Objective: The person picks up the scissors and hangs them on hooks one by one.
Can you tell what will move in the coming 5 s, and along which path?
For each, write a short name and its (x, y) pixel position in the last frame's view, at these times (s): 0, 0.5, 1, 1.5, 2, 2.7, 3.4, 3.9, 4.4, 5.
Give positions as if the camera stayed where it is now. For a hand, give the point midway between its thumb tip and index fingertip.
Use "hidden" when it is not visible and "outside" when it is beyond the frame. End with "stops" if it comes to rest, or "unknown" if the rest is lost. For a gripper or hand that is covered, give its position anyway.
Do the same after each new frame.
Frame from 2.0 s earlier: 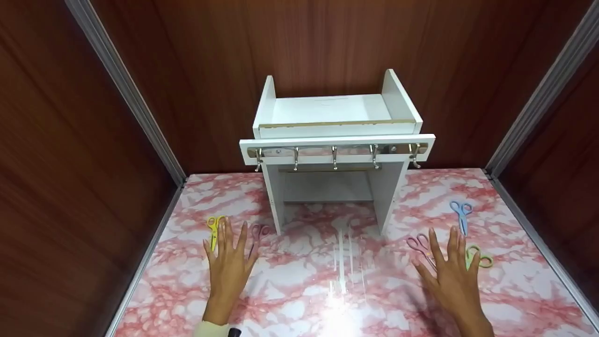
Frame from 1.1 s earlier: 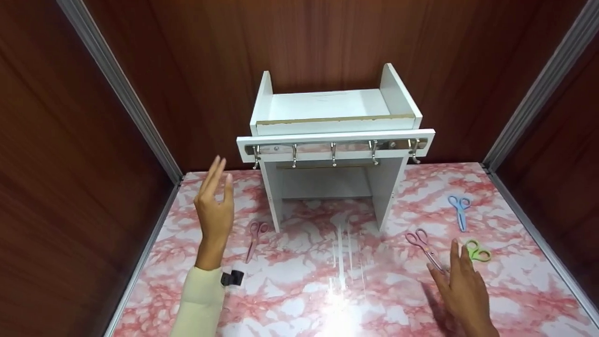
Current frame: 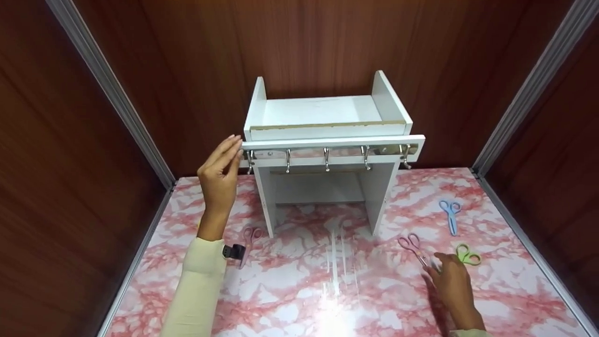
pink scissors: (416, 251) (416, 251) (416, 251) (415, 250) (415, 252) (417, 252) (420, 241) (421, 237) (419, 228) (417, 222)
right hand: (434, 257) (434, 261) (433, 265) (435, 265) (435, 268) (436, 261) (437, 252) (439, 249) (437, 243) (435, 236)

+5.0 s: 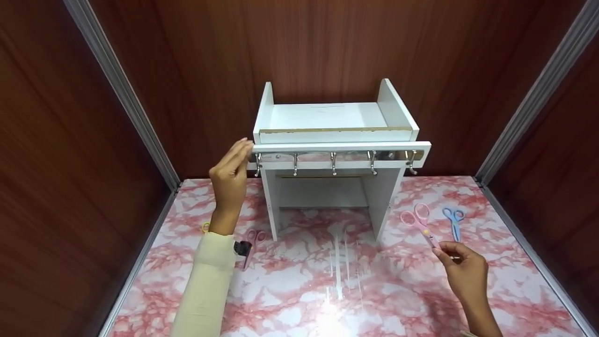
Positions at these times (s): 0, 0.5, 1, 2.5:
pink scissors: (422, 227) (424, 219) (424, 211) (416, 195)
right hand: (440, 243) (443, 235) (443, 227) (436, 208)

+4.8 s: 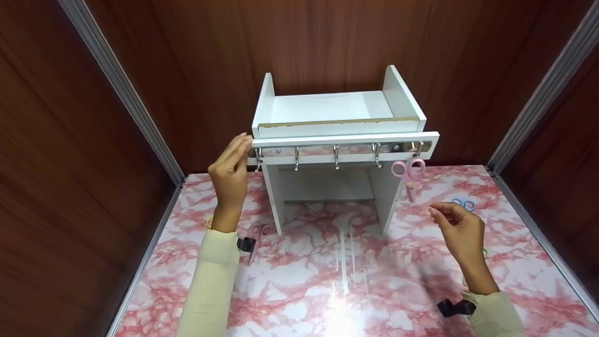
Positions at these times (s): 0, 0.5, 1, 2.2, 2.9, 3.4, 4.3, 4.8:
green scissors: (484, 255) (484, 255) (484, 255) (484, 255) (484, 255) (484, 255) (461, 259) (458, 259)
right hand: (435, 204) (445, 207) (454, 211) (466, 240) (472, 260) (470, 268) (464, 274) (466, 275)

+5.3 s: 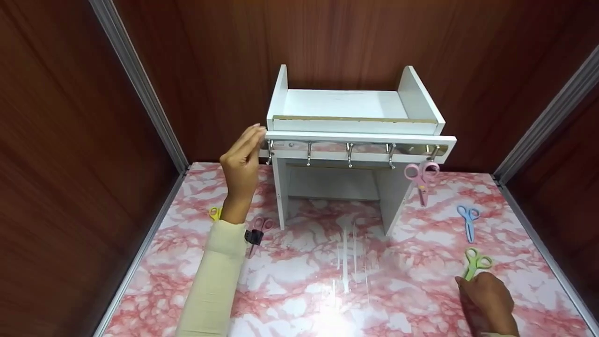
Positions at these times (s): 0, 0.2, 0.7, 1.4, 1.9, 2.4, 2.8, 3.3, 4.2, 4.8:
green scissors: (474, 265) (472, 264) (464, 260) (457, 262) (454, 265) (452, 264) (455, 257) (454, 247) (454, 240) (453, 233)
right hand: (468, 282) (468, 283) (472, 282) (475, 282) (474, 284) (473, 285) (473, 279) (471, 270) (471, 263) (470, 257)

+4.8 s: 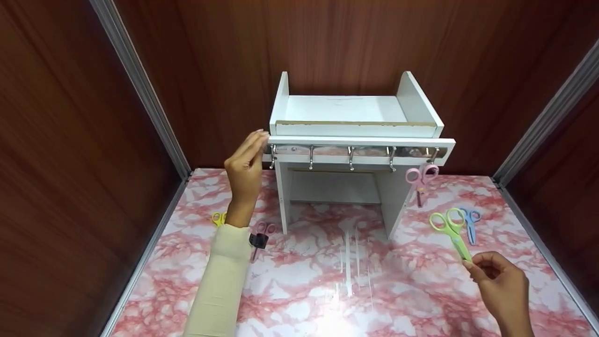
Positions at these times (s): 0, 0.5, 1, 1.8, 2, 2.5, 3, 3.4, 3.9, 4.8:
green scissors: (454, 233) (450, 227) (442, 220) (427, 210) (424, 209) (416, 205) (409, 201) (406, 199) (402, 195) (395, 192)
right hand: (472, 258) (470, 251) (461, 244) (448, 233) (445, 232) (437, 227) (431, 224) (428, 221) (424, 218) (417, 214)

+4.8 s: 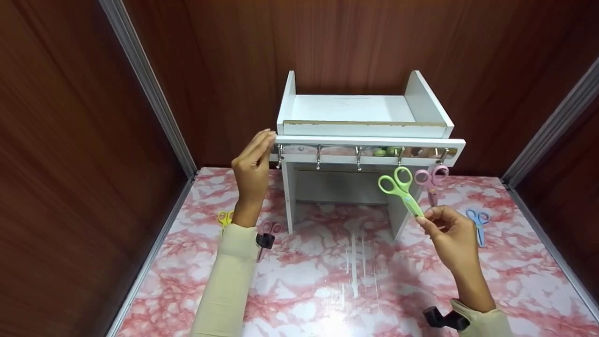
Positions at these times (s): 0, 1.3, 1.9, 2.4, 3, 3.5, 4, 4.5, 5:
green scissors: (403, 193) (402, 191) (399, 188) (398, 187) (397, 185) (397, 185) (397, 185) (391, 183) (391, 183)
right hand: (425, 215) (422, 211) (413, 212) (412, 210) (414, 209) (413, 208) (413, 205) (416, 206) (427, 214)

